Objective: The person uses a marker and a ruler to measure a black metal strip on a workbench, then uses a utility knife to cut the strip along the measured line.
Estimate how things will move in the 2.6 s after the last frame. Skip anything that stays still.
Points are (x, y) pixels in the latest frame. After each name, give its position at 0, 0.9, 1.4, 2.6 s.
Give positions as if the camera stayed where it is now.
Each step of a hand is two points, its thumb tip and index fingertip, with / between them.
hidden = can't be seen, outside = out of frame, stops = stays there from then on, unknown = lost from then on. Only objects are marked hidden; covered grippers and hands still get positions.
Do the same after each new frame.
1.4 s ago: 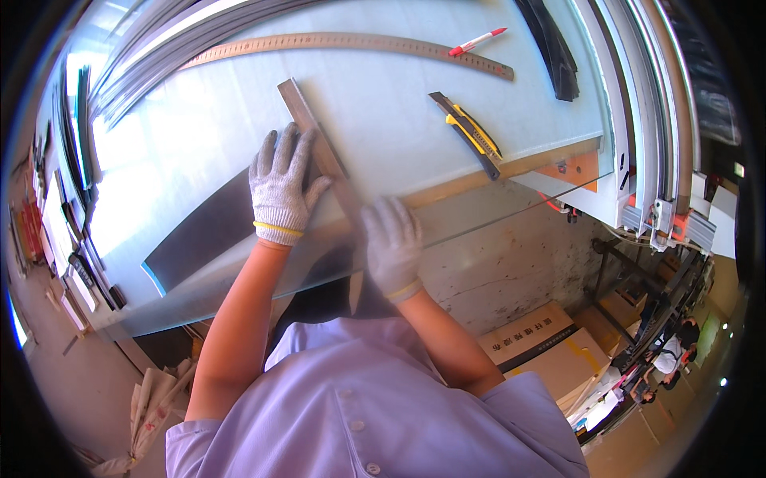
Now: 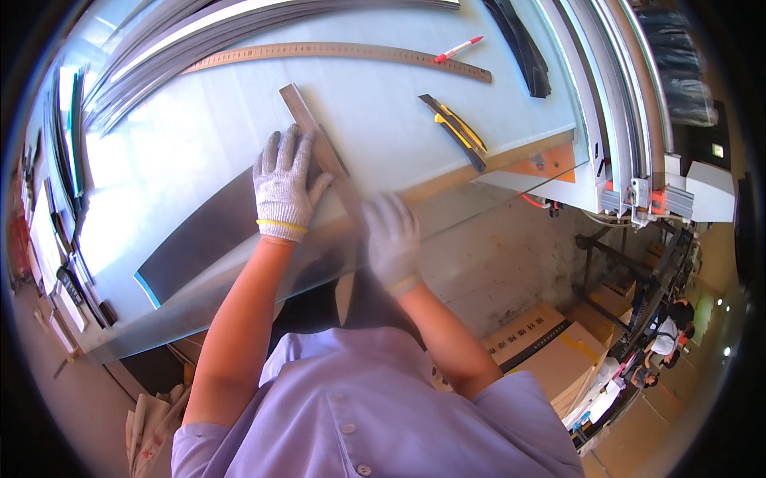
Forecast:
yellow and black utility knife: (456, 130) (456, 130) (389, 120) (329, 132)
left hand: (330, 174)/(310, 130) (322, 188)/(292, 117) (324, 185)/(296, 113) (318, 174)/(298, 110)
right hand: (376, 228)/(369, 202) (443, 162)/(457, 139) (392, 140)/(403, 127) (347, 157)/(336, 115)

